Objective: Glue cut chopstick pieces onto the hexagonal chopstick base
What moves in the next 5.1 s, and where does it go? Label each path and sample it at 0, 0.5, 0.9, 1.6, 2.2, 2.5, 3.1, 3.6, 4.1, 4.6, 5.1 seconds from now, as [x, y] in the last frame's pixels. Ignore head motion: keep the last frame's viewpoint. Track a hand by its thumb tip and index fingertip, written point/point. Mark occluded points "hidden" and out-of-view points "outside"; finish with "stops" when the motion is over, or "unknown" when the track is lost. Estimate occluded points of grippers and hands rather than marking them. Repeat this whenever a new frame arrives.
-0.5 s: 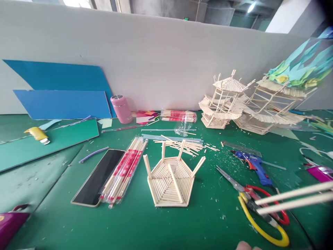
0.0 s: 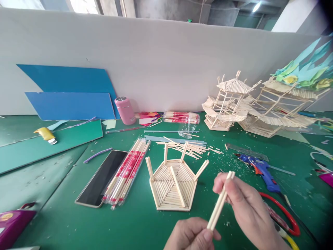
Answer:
short pair of cut chopsticks: [178, 186] [178, 186] [178, 186] [182, 189] [183, 189] [195, 184] [194, 185] [193, 186] [192, 184] stops
long wooden chopstick: [219, 201] [200, 206] [162, 197] [157, 239] stops
long wooden chopstick: [223, 202] [218, 208] [190, 193] [201, 203] [224, 195] [213, 172] [202, 169] [201, 168] [200, 167] [200, 165] [200, 164]
right hand: [226, 182]/[217, 192] [218, 195]/[217, 212] [184, 191]/[188, 195] [184, 191]/[191, 203] [220, 163]/[217, 184] [210, 144]/[206, 155] [197, 140]/[189, 145] [196, 140]/[189, 144] [196, 139]/[189, 143] [197, 140]/[189, 144] [199, 150]/[199, 158]

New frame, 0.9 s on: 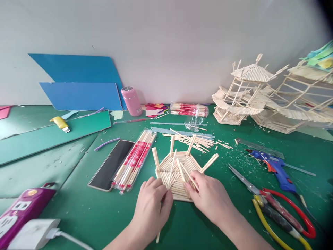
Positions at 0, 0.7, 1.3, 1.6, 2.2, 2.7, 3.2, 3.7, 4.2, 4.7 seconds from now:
short pair of cut chopsticks: [183, 178] [188, 181] [189, 181] [203, 177] [202, 179] [201, 179] [200, 177] [200, 176] [199, 176] [199, 179]
long wooden chopstick: [168, 187] [163, 225] stops
long wooden chopstick: [195, 185] [207, 196] [235, 191] [224, 166] [211, 162] [210, 161] [208, 160] stops
left hand: [169, 189]/[165, 206] [180, 183]/[181, 187] [192, 167]/[194, 175] [207, 163]/[208, 172] [209, 169]/[207, 170] [208, 168]/[207, 171] [206, 167]/[208, 172] [209, 168]/[210, 172] [211, 168]/[208, 175] [211, 169]/[210, 176]
right hand: [189, 182]/[193, 187] [189, 183]/[197, 194] [232, 157]/[227, 179] [222, 137]/[216, 148] [207, 131]/[197, 137] [206, 132]/[197, 136] [206, 131]/[197, 135] [207, 131]/[197, 136] [210, 142]/[208, 151] [202, 151]/[205, 162]

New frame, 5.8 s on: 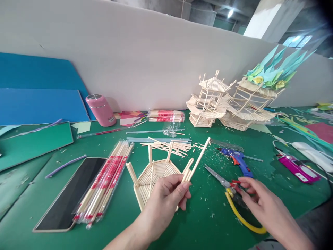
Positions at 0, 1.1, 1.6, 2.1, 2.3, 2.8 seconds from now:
red and yellow handled scissors: [234, 190] hidden hidden hidden [214, 211] [214, 211]
short pair of cut chopsticks: [185, 181] [175, 196] [180, 193] [183, 188] [183, 187] [186, 186]
long wooden chopstick: [195, 169] [186, 187] [195, 185] [197, 182] stops
left hand: [190, 180]/[192, 198] [181, 199]/[179, 220] [184, 197]/[179, 216] [186, 191]/[182, 209] [186, 190]/[182, 207] [188, 188]/[181, 205]

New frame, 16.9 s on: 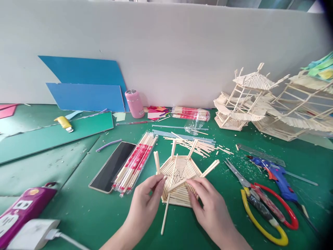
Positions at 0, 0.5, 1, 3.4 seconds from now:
short pair of cut chopsticks: [180, 183] [177, 199] [225, 193] [221, 198]
hexagonal chopstick base: [180, 177] [180, 177] [181, 181] [180, 167]
left hand: [165, 183]/[169, 181] [158, 188]/[163, 180] [161, 188]/[165, 182] [171, 179]/[174, 169]
right hand: [194, 193]/[186, 181] [190, 195]/[179, 189] [225, 193]/[222, 184] unknown

